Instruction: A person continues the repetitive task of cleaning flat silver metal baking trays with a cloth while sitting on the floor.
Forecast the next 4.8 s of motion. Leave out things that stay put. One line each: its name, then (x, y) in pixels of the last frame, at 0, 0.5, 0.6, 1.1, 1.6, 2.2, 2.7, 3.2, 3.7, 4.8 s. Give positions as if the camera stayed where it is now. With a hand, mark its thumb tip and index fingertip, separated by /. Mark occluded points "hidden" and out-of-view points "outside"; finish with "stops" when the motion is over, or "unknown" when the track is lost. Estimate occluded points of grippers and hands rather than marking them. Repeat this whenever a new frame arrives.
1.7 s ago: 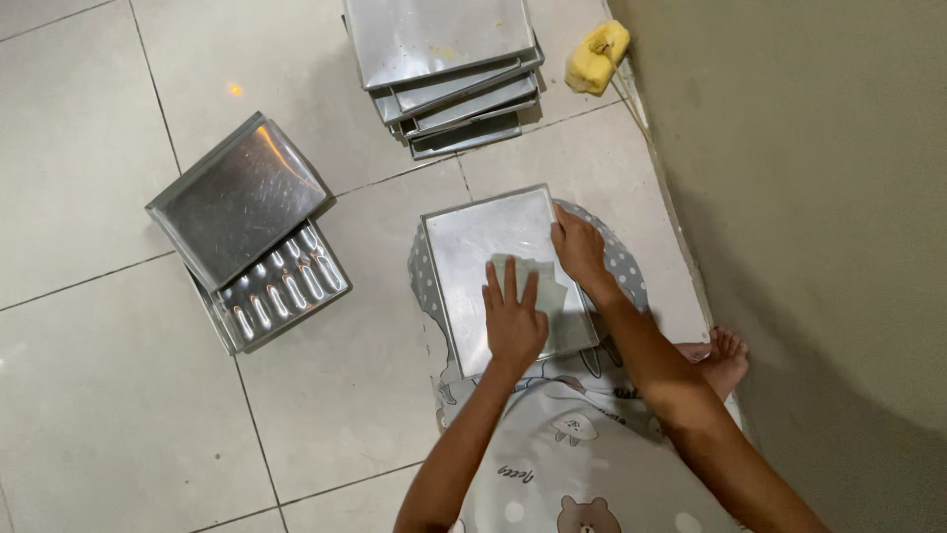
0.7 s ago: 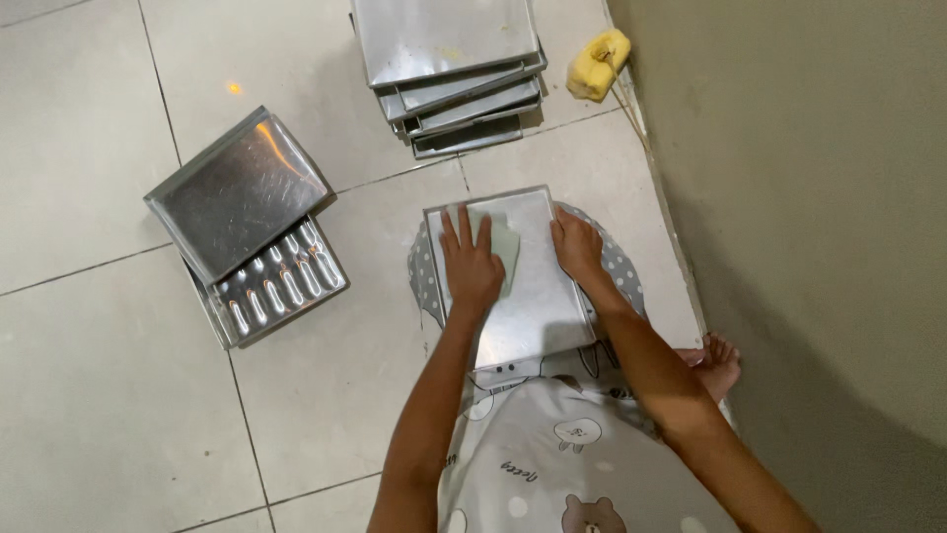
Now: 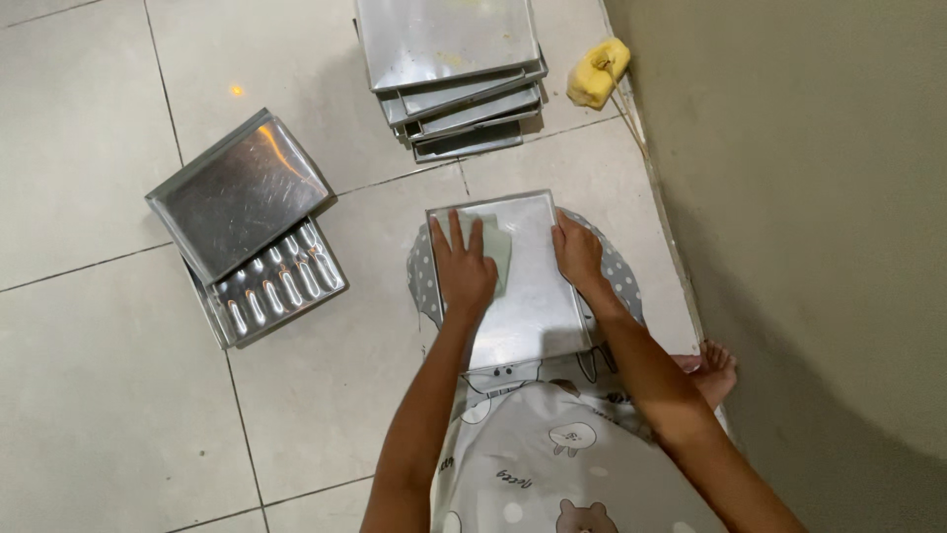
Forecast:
pale green cloth: (482, 255) (517, 235) (518, 228) (534, 260) (548, 296) (545, 275) (529, 230) (526, 277) (522, 299) (483, 238)
left hand: (482, 258)/(476, 221) (526, 244)/(518, 209) (526, 231)/(520, 196) (549, 269)/(534, 226) (554, 311)/(549, 261) (548, 284)/(542, 239) (535, 235)/(530, 196) (533, 291)/(528, 245) (531, 317)/(526, 276) (478, 232)/(463, 189)

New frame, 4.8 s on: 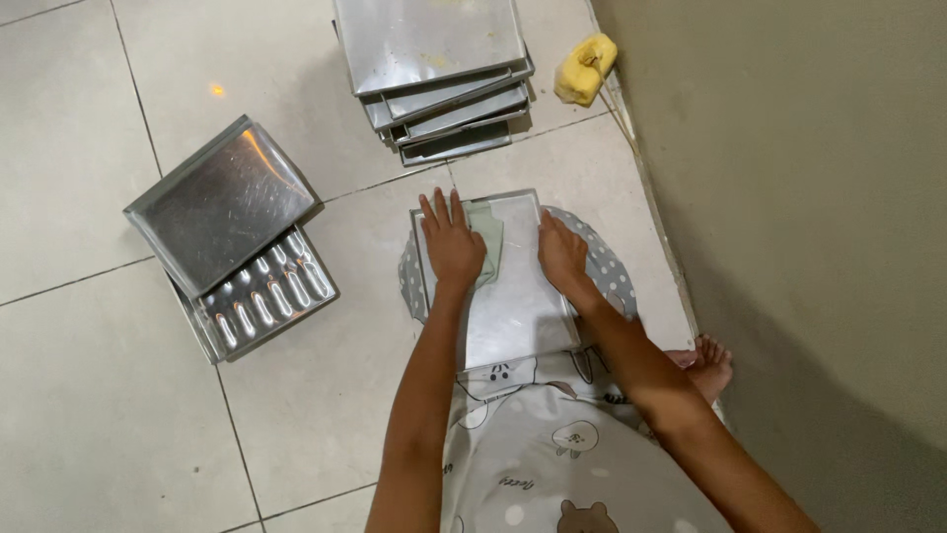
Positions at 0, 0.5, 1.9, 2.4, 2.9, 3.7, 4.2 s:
pale green cloth: (475, 243) (473, 281) (520, 290) (546, 300) (527, 251) (530, 278) (520, 291)
left hand: (469, 236)/(453, 194) (472, 281)/(452, 237) (514, 285)/(497, 246) (544, 306)/(527, 260) (527, 252)/(508, 212) (532, 273)/(514, 232) (424, 276)/(402, 253)
right hand: (541, 226)/(544, 211) (540, 226)/(542, 212) (535, 227)/(532, 209) (536, 226)/(532, 211) (537, 225)/(533, 212) (535, 226)/(532, 214) (516, 228)/(527, 209)

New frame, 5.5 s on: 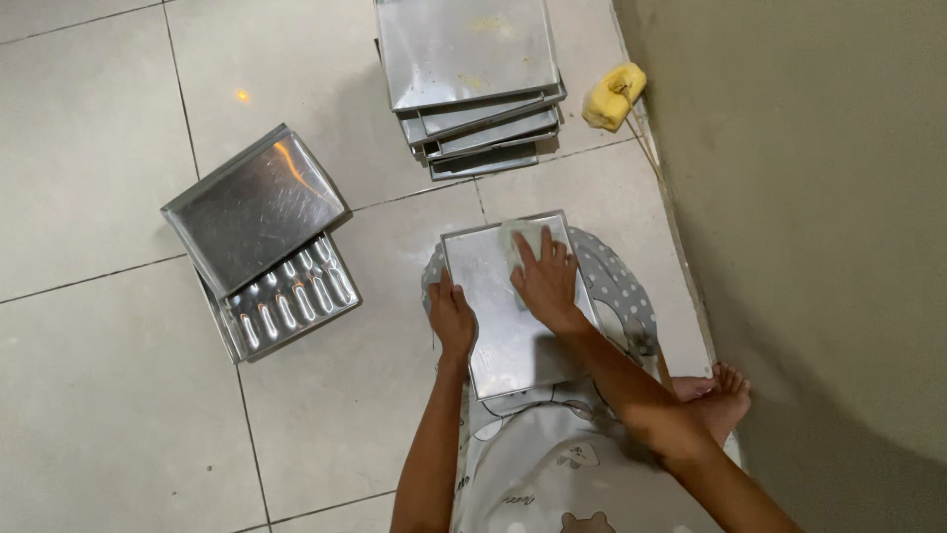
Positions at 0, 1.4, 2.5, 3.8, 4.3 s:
flat silver baking tray: (522, 303) (610, 105) (518, 293) (266, 265) (275, 265)
pale green cloth: (527, 255) (648, 91) (510, 314) (457, 160) (465, 156)
left hand: (454, 288)/(444, 269) (479, 111)/(471, 74) (451, 284)/(422, 258) (258, 317)/(236, 345) (322, 277)/(273, 316)
right hand: (519, 267)/(516, 233) (614, 192)/(654, 130) (515, 354)/(501, 339) (457, 178)/(450, 117) (464, 172)/(460, 125)

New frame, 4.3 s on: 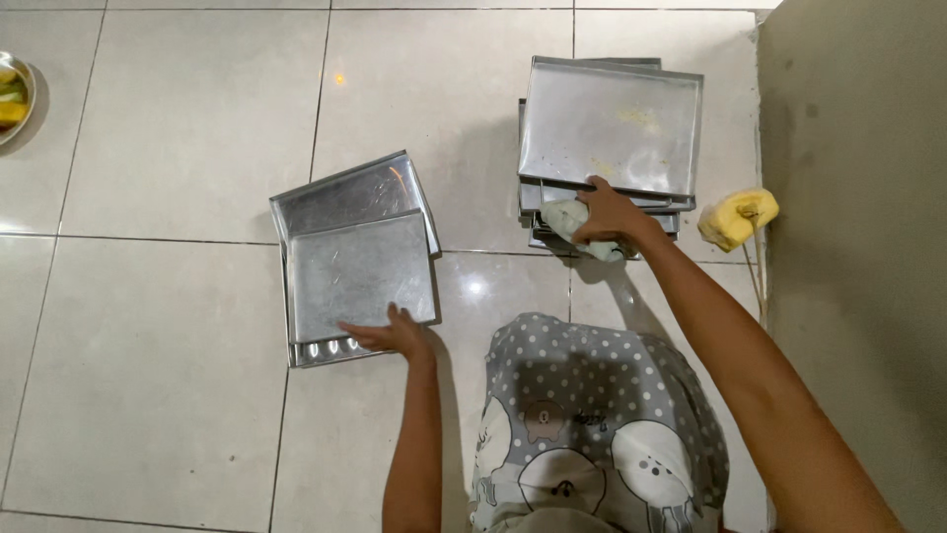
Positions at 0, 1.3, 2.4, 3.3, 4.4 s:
pale green cloth: (577, 228) (604, 226) (750, 408) (643, 356) (538, 348)
flat silver baking tray: (611, 129) (626, 57) (604, 358) (621, 393) (618, 395)
left hand: (399, 301)/(344, 325) (621, 59)/outside (534, 353)/(498, 296) (542, 392)/(508, 348) (536, 391)/(505, 337)
right hand: (574, 246)/(579, 196) (604, 251)/(605, 213) (760, 445)/(734, 365) (625, 356)/(631, 326) (535, 361)/(520, 332)

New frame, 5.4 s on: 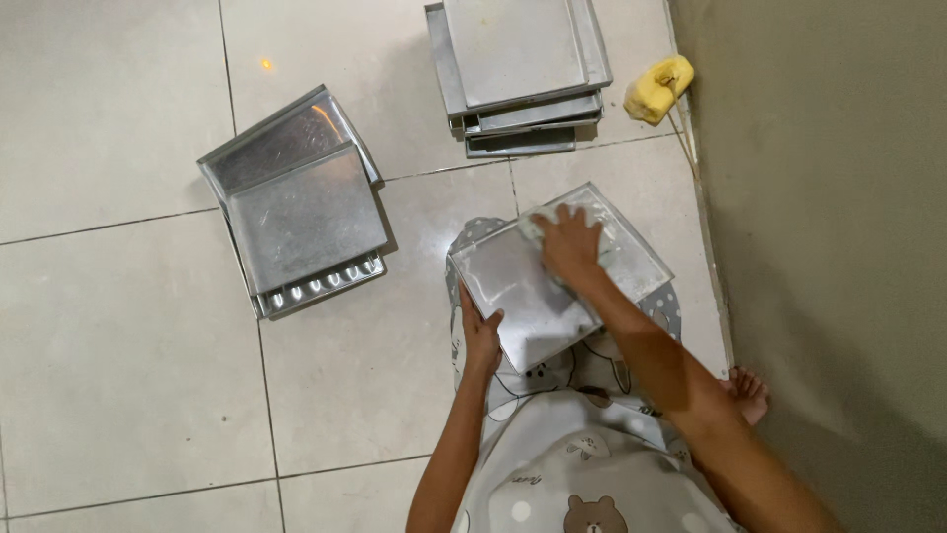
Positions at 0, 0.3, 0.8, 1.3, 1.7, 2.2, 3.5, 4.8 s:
pale green cloth: (559, 237) (492, 257) (555, 236) (483, 258) (498, 245) (495, 278) (508, 296) (511, 209)
flat silver baking tray: (559, 275) (561, 274) (558, 274) (555, 272) (557, 270) (559, 272) (544, 258) (533, 242)
left hand: (503, 310)/(458, 279) (500, 309)/(455, 275) (499, 306)/(451, 272) (491, 303)/(452, 265) (487, 300)/(453, 262) (488, 304)/(451, 256) (453, 265)/(433, 267) (464, 270)/(457, 282)
right hand: (545, 245)/(535, 223) (492, 273)/(475, 255) (551, 248)/(541, 231) (495, 263)/(474, 256) (515, 253)/(497, 244) (513, 272)/(479, 268) (518, 301)/(492, 298) (509, 216)/(498, 213)

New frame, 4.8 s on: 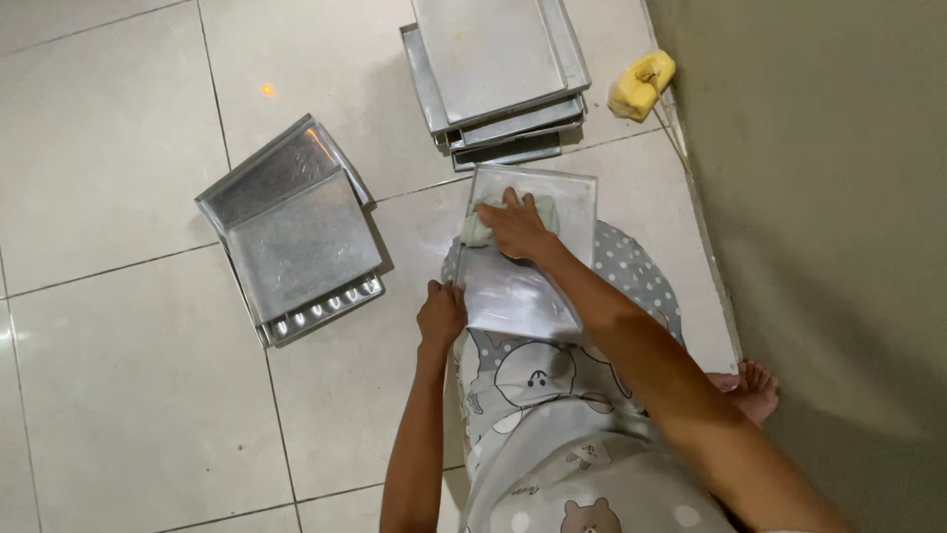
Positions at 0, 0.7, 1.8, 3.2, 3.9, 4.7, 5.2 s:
pale green cloth: (502, 221) (509, 257) (487, 251) (477, 262) (493, 275) (606, 243) (553, 237)
flat silver baking tray: (527, 252) (546, 289) (540, 289) (543, 300) (555, 283) stops
left hand: (460, 285)/(455, 296) (482, 314)/(481, 312) (484, 300)/(477, 311) (467, 297)/(444, 249) (461, 298)/(458, 274) (476, 326)/(475, 320) (473, 325)/(473, 321)
right hand: (500, 228)/(488, 226) (511, 264)/(497, 260) (485, 262)/(477, 249) (482, 274)/(468, 258) (495, 283)/(475, 270) (591, 250)/(604, 246) (537, 257)/(554, 232)

